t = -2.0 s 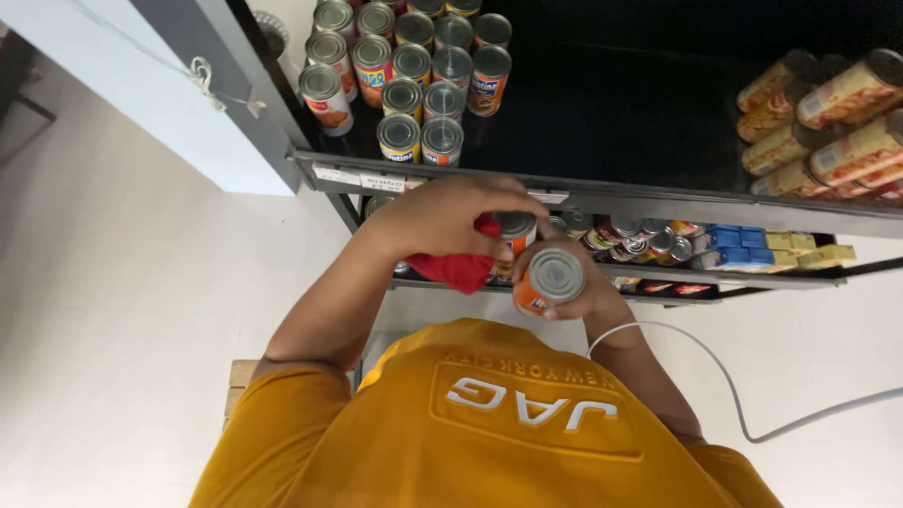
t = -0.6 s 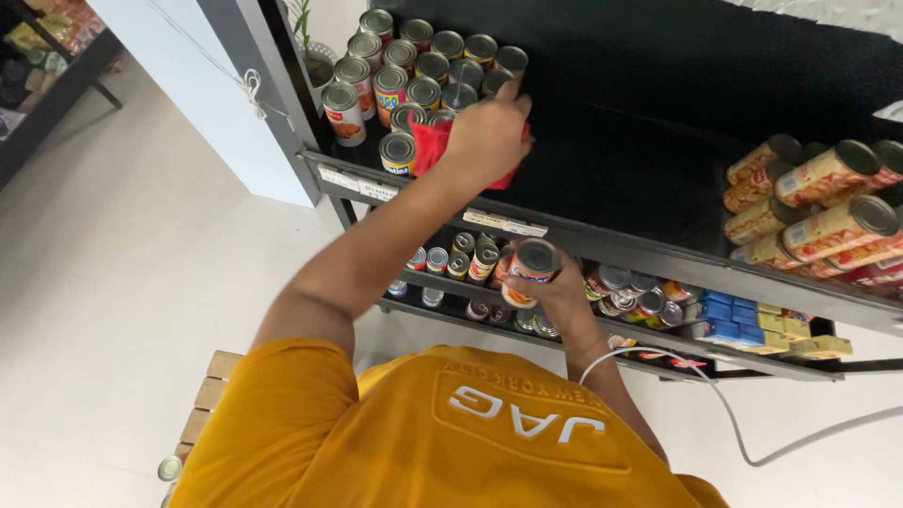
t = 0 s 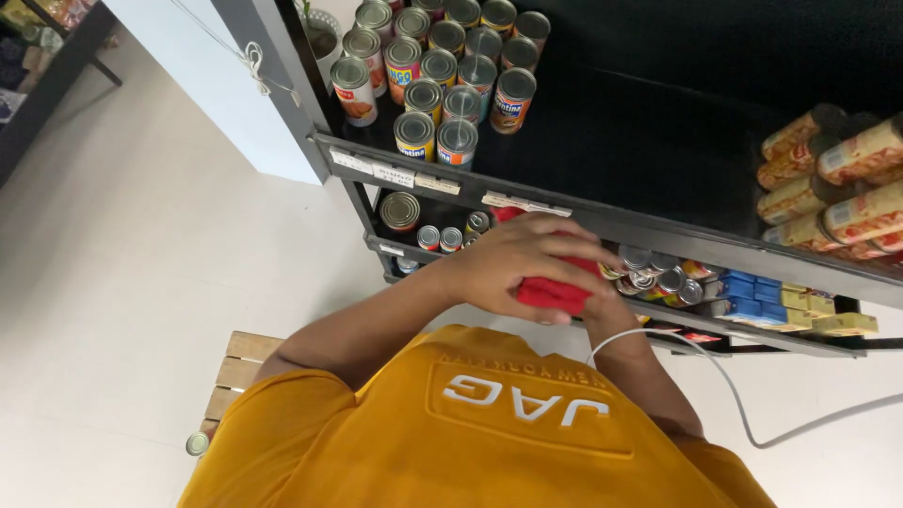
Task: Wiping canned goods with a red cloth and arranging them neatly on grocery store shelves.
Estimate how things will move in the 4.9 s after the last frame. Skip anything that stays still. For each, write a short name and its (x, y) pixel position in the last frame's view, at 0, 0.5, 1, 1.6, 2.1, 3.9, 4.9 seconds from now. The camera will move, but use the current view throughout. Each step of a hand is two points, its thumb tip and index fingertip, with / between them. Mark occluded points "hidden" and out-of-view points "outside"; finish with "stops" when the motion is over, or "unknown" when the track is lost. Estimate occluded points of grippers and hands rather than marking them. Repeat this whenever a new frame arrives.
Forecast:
red cloth: (556, 286) (513, 194) (464, 225) (401, 218) (390, 221) outside outside
orange and blue label can: (539, 259) (521, 261) (502, 218) (508, 129) (507, 115) hidden hidden
left hand: (570, 324)/(611, 292) (523, 166)/(512, 154) (484, 197)/(480, 190) (393, 198)/(395, 188) (379, 200)/(381, 192) outside outside
right hand: (508, 294)/(526, 250) (480, 290)/(496, 246) (476, 245)/(501, 196) (495, 166)/(527, 120) (488, 147)/(515, 118) outside outside

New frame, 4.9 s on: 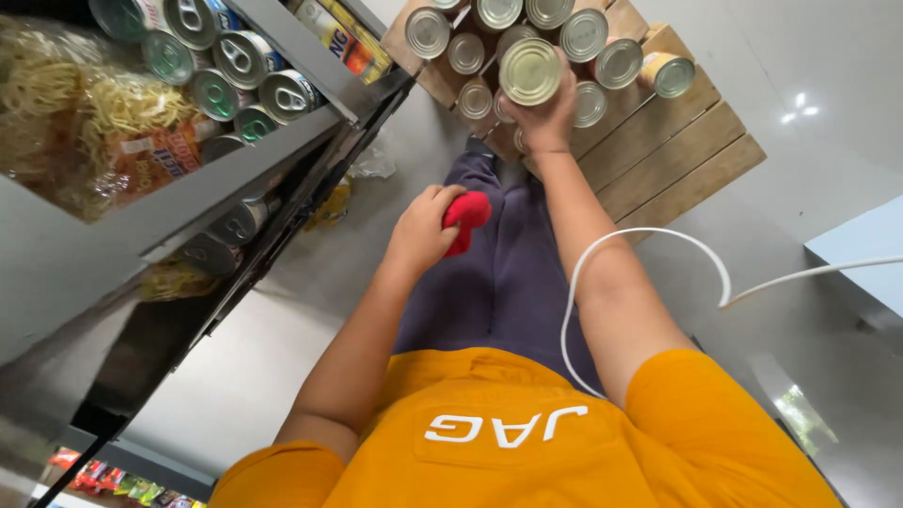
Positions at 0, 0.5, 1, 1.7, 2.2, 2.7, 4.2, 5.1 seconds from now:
red cloth: (466, 217) (486, 237) (462, 194) (429, 82) (496, 335) outside outside outside
wide orange and white can: (531, 73) (629, 151) (617, 154) stops
yellow and red label can: hidden hidden hidden outside (560, 281) outside outside outside
yellow and red label can: hidden hidden hidden (491, 9) (614, 323) outside outside outside
left hand: (451, 227)/(463, 193) (503, 197)/(478, 214) (480, 166)/(478, 119) (438, 12)/outside (552, 307)/(576, 239) outside outside outside
right hand: (503, 99)/(557, 49) (587, 156)/(649, 148) (634, 203)/(665, 176) (476, 38)/outside (586, 378)/(581, 299) outside outside outside

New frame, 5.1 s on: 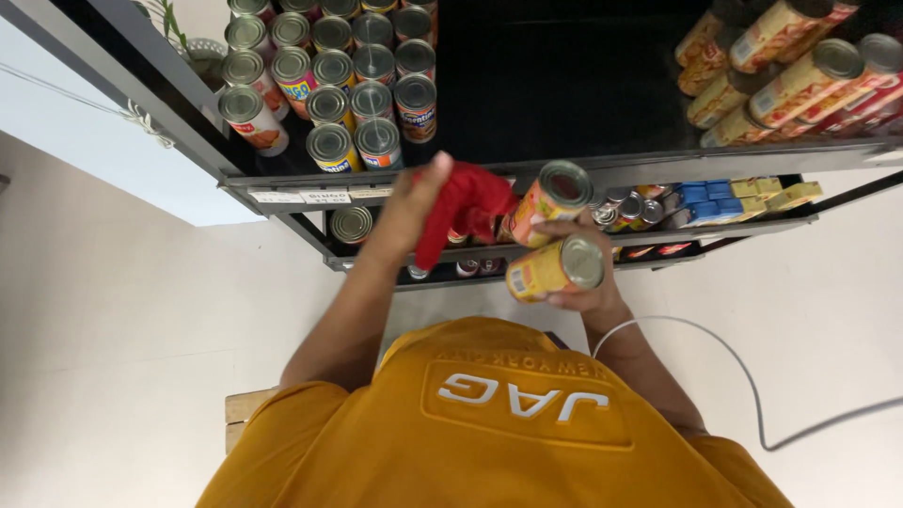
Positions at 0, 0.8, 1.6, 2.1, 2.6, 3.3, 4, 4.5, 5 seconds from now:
red cloth: (463, 206) (456, 129) (612, 163) (555, 98) (529, 172) (399, 174) (384, 198) (413, 330) outside
yellow and red label can: (550, 202) (494, 63) (472, 73) (472, 73) (472, 73) (472, 73) (472, 73) hidden hidden
yellow and red label can: (555, 270) (600, 157) (585, 179) (577, 192) (575, 180) (488, 111) (454, 39) (449, 99) hidden
left hand: (456, 174)/(463, 185) (492, 83)/(475, 57) (632, 194)/(631, 127) (567, 90)/(532, 62) (554, 144)/(546, 130) (393, 165)/(382, 174) (367, 191)/(368, 184) (407, 329)/(401, 329) outside
right hand: (543, 308)/(530, 223) (596, 181)/(581, 134) (538, 207)/(545, 149) (536, 216)/(558, 167) (534, 212)/(549, 157) (477, 136)/(499, 107) (449, 98)/(466, 42) (448, 312)/(419, 268) outside/(356, 495)

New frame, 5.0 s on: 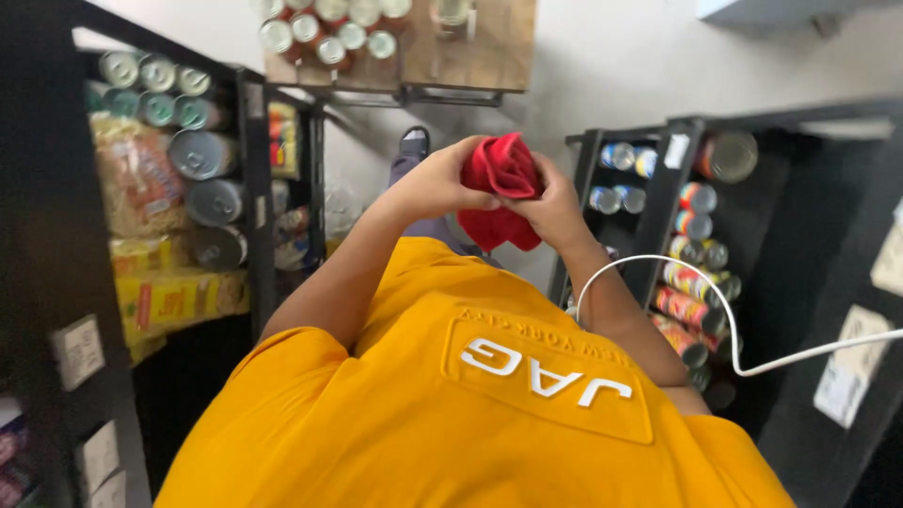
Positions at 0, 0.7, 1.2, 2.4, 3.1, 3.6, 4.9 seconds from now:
red cloth: (499, 190) outside outside (368, 20) (391, 25) (371, 149) outside
yellow and red label can: hidden hidden outside outside outside (400, 59) outside
orange and pink label can: hidden hidden outside outside (474, 7) (464, 90) outside
left hand: (492, 209)/(496, 149) outside outside outside outside (389, 104)/(408, 13) outside
right hand: (489, 201)/(514, 158) outside outside outside (455, 23)/outside (475, 155)/(417, 113) outside

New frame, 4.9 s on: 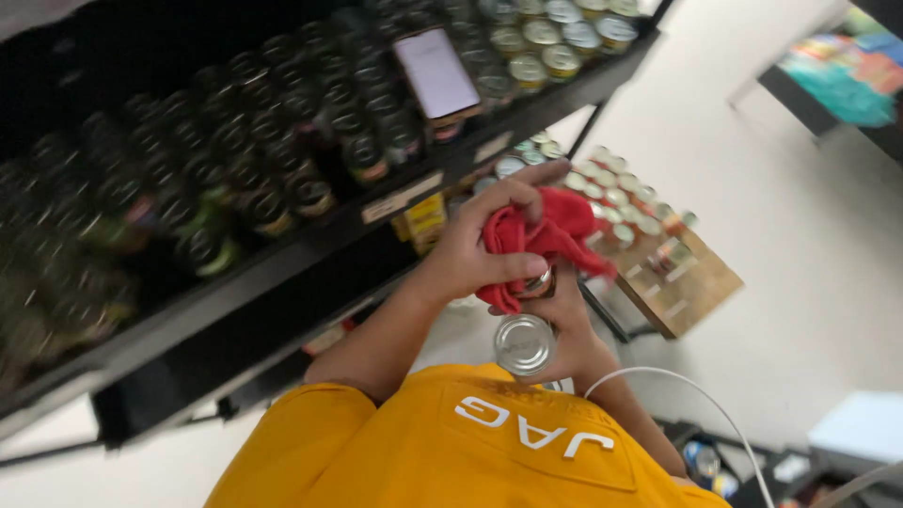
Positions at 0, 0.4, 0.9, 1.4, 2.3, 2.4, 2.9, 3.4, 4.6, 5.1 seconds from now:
red cloth: (539, 240) (733, 318) outside outside outside outside outside outside outside outside
yellow and red label can: (535, 279) (700, 364) outside outside outside outside outside hidden outside outside
orange and pink label can: (523, 344) (726, 407) outside outside outside outside outside outside hidden outside
left hand: (557, 279)/(541, 230) (750, 345)/(799, 332) outside outside outside outside outside outside outside outside
right hand: (496, 369)/(503, 315) (745, 425)/(702, 373) (848, 470)/(892, 435) outside outside outside outside outside outside outside

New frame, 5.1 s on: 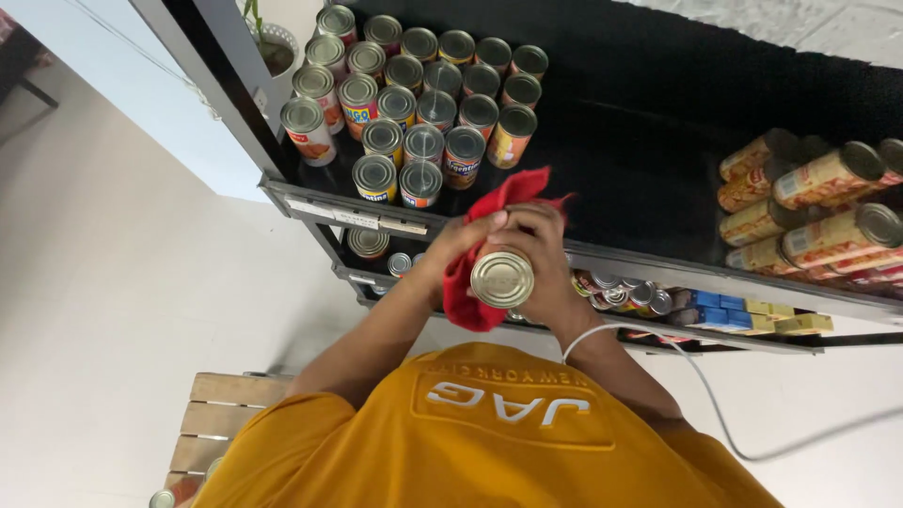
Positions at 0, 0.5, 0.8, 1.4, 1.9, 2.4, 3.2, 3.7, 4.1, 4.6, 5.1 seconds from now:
red cloth: (480, 261) (386, 240) (358, 259) (383, 258) (408, 304) (368, 424) outside outside outside outside outside
orange and pink label can: (502, 277) (522, 173) (504, 184) (500, 161) (495, 163) (495, 163) hidden hidden hidden hidden hidden
left hand: (501, 208)/(491, 239) (391, 228)/(377, 241) (365, 239)/(357, 250) (394, 238)/(396, 247) (392, 293)/(405, 290) (370, 443)/(329, 416) outside outside outside outside outside
right hand: (471, 281)/(489, 231) (495, 197)/(532, 152) (490, 206)/(523, 168) (471, 183)/(517, 146) (480, 183)/(548, 118) (368, 421)/(342, 381) outside outside outside outside outside

